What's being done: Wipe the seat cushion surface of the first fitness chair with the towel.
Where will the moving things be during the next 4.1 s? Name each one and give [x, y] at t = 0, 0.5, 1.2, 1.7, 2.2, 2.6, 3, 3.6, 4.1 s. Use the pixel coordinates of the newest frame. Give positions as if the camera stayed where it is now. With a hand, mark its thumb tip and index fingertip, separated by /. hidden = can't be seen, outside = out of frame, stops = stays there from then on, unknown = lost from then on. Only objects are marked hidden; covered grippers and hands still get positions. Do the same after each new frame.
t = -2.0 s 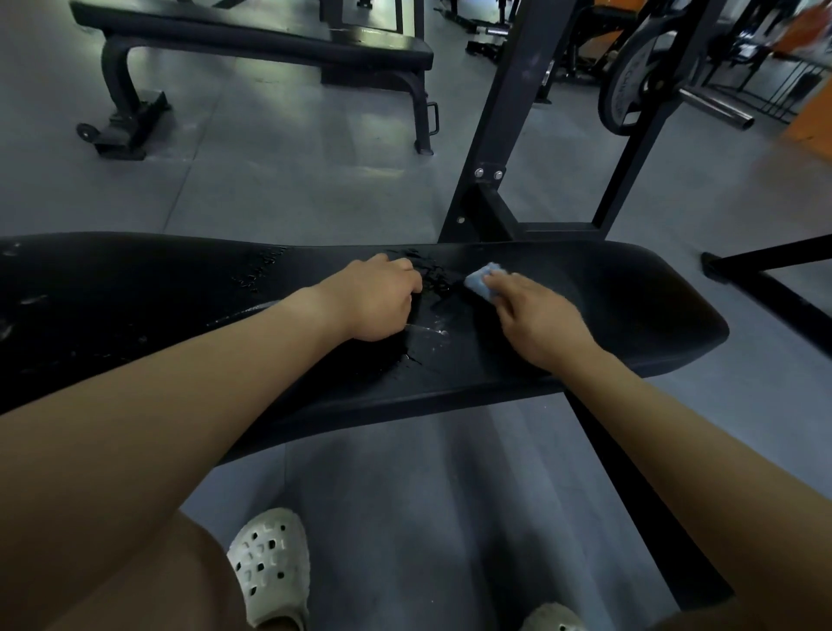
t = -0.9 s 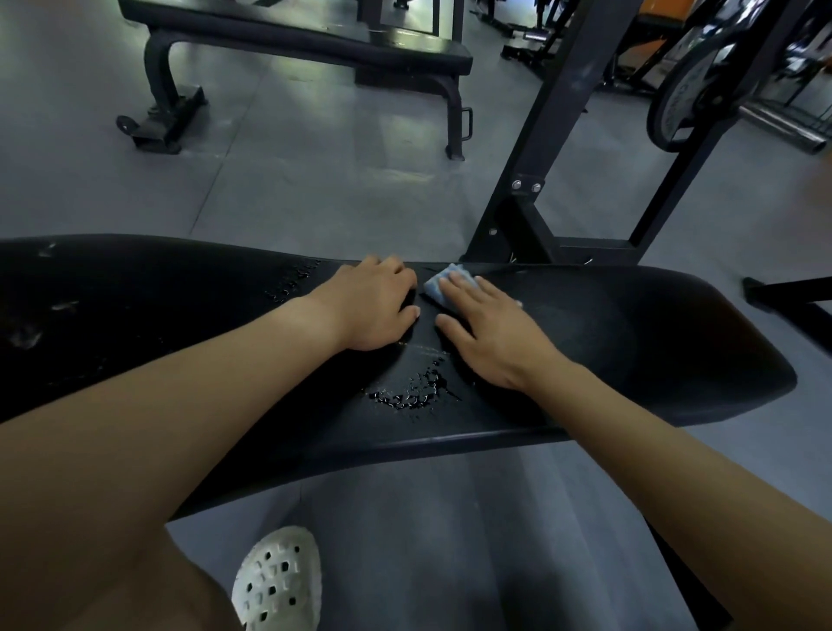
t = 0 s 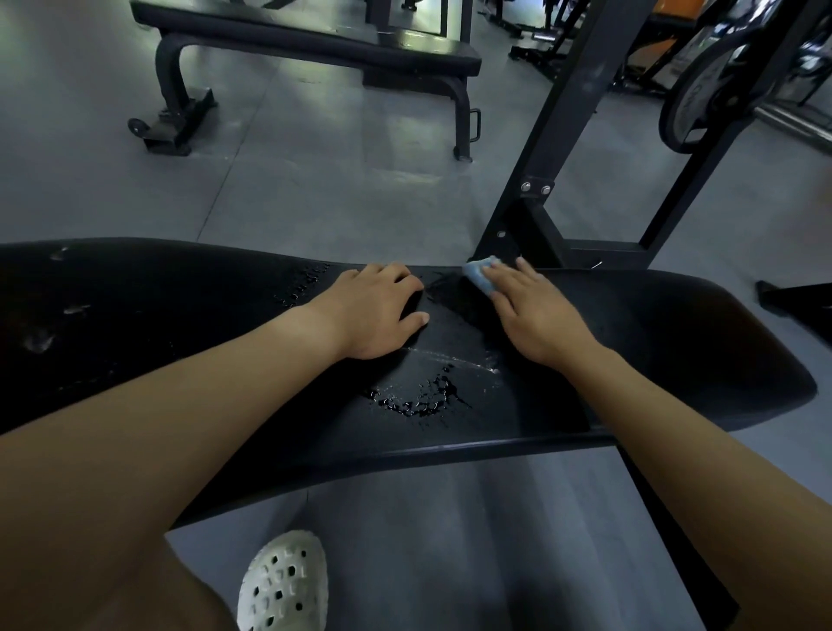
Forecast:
light blue towel: [480, 273] [440, 285] [432, 272] [412, 290] [492, 300] [513, 317] [469, 348] [455, 355] [461, 329]
left hand: [425, 313]/[417, 283] [423, 312]/[411, 282] [393, 306]/[383, 277] [393, 306]/[381, 286] [431, 328]/[426, 311] [427, 333]/[427, 317] [430, 337]/[423, 323] [395, 382]/[387, 355] [375, 405]/[366, 370]
right hand: [496, 291]/[486, 265] [461, 308]/[446, 272] [456, 290]/[437, 261] [435, 315]/[412, 281] [513, 329]/[492, 292] [542, 345]/[519, 304] [494, 386]/[472, 337] [465, 389]/[453, 345] [479, 363]/[464, 337]

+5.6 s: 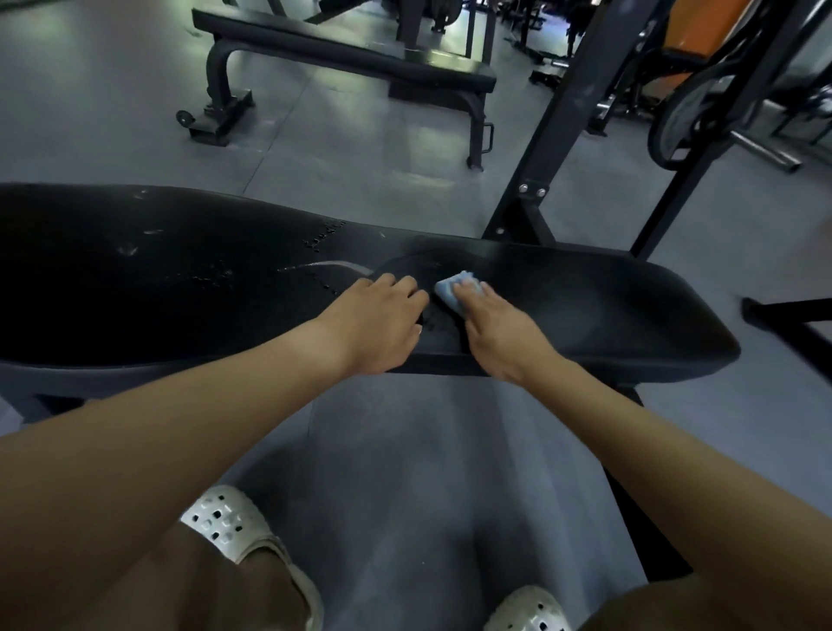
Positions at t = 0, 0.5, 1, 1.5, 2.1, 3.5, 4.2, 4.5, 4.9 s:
light blue towel: [454, 289] [587, 310] [509, 323] [479, 304] [436, 282] [440, 246] [368, 253] [358, 253] [341, 265]
left hand: [423, 320]/[420, 302] [491, 347]/[488, 323] [483, 353]/[482, 327] [426, 349]/[405, 309] [369, 347]/[340, 296] [342, 342]/[336, 296] [338, 341]/[340, 298] [324, 343]/[325, 304] [295, 349]/[282, 309]
right hand: [471, 321]/[455, 286] [606, 334]/[593, 306] [519, 355]/[514, 316] [481, 331]/[481, 301] [439, 304]/[443, 284] [453, 264]/[449, 242] [391, 266]/[375, 241] [373, 274]/[360, 250] [365, 278]/[348, 261]

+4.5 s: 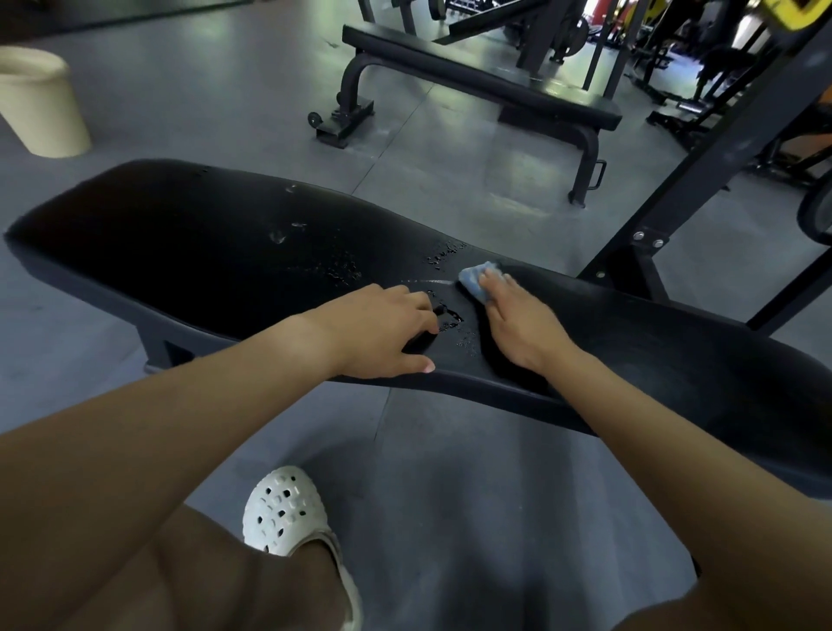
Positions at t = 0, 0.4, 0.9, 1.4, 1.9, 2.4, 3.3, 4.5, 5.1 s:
light blue towel: [477, 278] [462, 288] [426, 306] [490, 261] [462, 260] [475, 287] [612, 379] outside outside
left hand: [440, 364]/[442, 324] [412, 363]/[401, 320] [414, 357]/[400, 323] [425, 349]/[405, 314] [425, 347]/[407, 309] [470, 342]/[468, 328] [590, 395]/[604, 383] [701, 452]/[713, 431] [712, 468]/[733, 445]
right hand: [489, 302]/[478, 275] [483, 306]/[468, 285] [441, 329]/[438, 319] [492, 276]/[488, 266] [478, 274]/[466, 252] [484, 306]/[475, 278] [629, 408]/[617, 361] outside outside

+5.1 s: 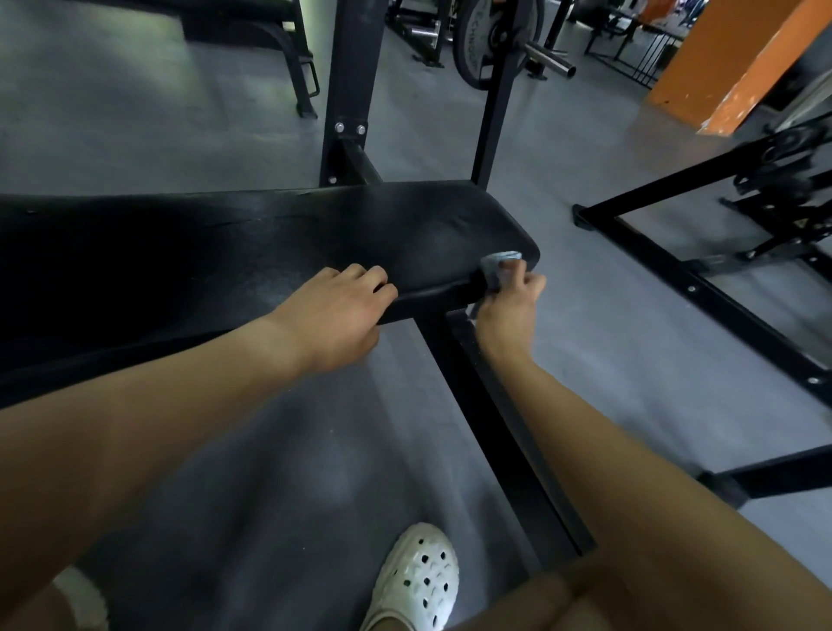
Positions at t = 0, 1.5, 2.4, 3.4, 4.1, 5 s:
light blue towel: [498, 269] [478, 283] [445, 307] [292, 322] [331, 305] [168, 336]
left hand: [384, 319]/[397, 290] [383, 318]/[391, 294] [328, 317]/[336, 290] [183, 353]/[164, 309] [161, 352]/[151, 316] outside
right hand: [502, 303]/[499, 272] [492, 304]/[489, 281] [466, 310]/[464, 295] [309, 330]/[301, 320] [329, 321]/[347, 307] [181, 364]/[182, 331]

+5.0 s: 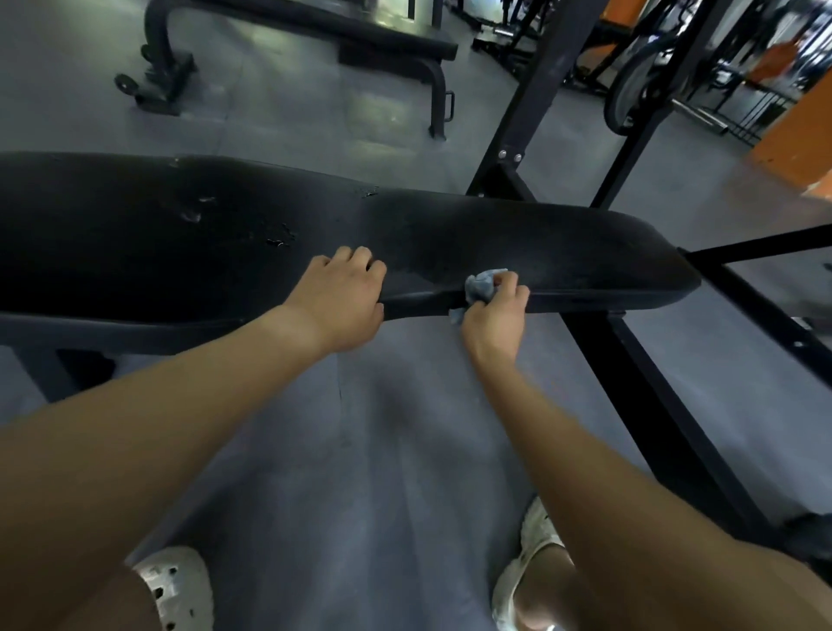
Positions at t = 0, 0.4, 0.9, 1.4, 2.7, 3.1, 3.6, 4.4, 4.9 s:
light blue towel: [481, 288] [463, 273] [376, 252] [370, 236] [344, 225] [404, 239] [370, 271] [392, 266] [314, 266]
left hand: [385, 299]/[376, 275] [388, 294]/[378, 274] [360, 269]/[356, 254] [332, 258]/[322, 249] [328, 255]/[322, 248] [344, 270]/[334, 260] [357, 283]/[348, 266] [357, 294]/[349, 273] [304, 296]/[268, 257]
right hand: [489, 307]/[490, 286] [483, 274]/[471, 274] [387, 257]/[381, 252] [385, 250]/[366, 227] [357, 239]/[341, 213] [422, 250]/[406, 227] [388, 285]/[368, 256] [411, 275]/[408, 265] [328, 276]/[316, 250]

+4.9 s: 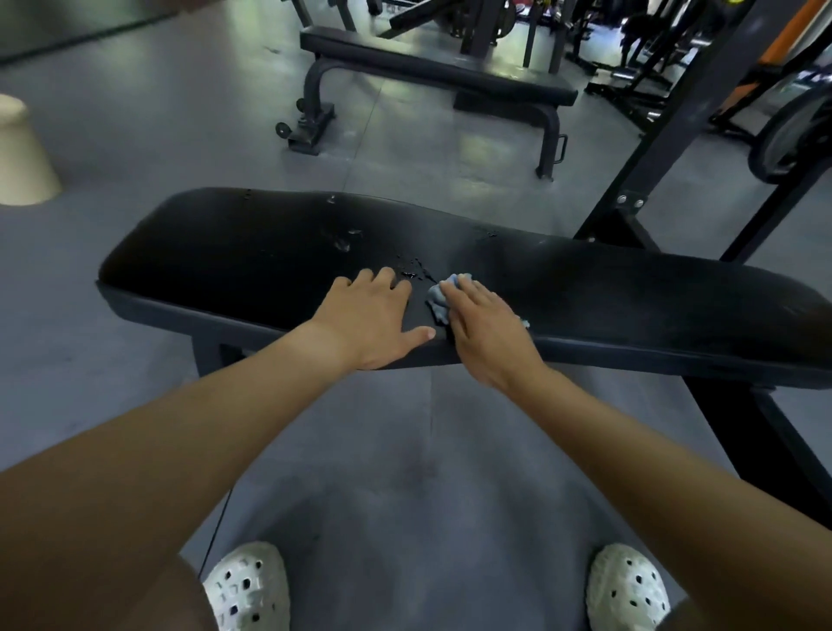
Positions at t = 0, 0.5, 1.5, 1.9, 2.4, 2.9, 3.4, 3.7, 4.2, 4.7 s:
light blue towel: [443, 299] [447, 281] [446, 261] [468, 246] [493, 245] [454, 261] [395, 287] [426, 249] [394, 245] [367, 273]
left hand: [435, 327]/[404, 287] [414, 316]/[402, 289] [412, 289]/[408, 279] [411, 283]/[406, 274] [406, 284]/[408, 276] [402, 300]/[402, 285] [367, 315]/[365, 287] [344, 288]/[343, 268] [335, 288]/[332, 273] [338, 292]/[339, 282]
right hand: [455, 311]/[446, 284] [464, 294]/[448, 279] [467, 273]/[449, 250] [483, 258]/[470, 243] [509, 258]/[499, 244] [475, 274]/[457, 252] [420, 296]/[396, 276] [441, 266]/[436, 262] [412, 263]/[395, 256] [385, 288]/[372, 262]

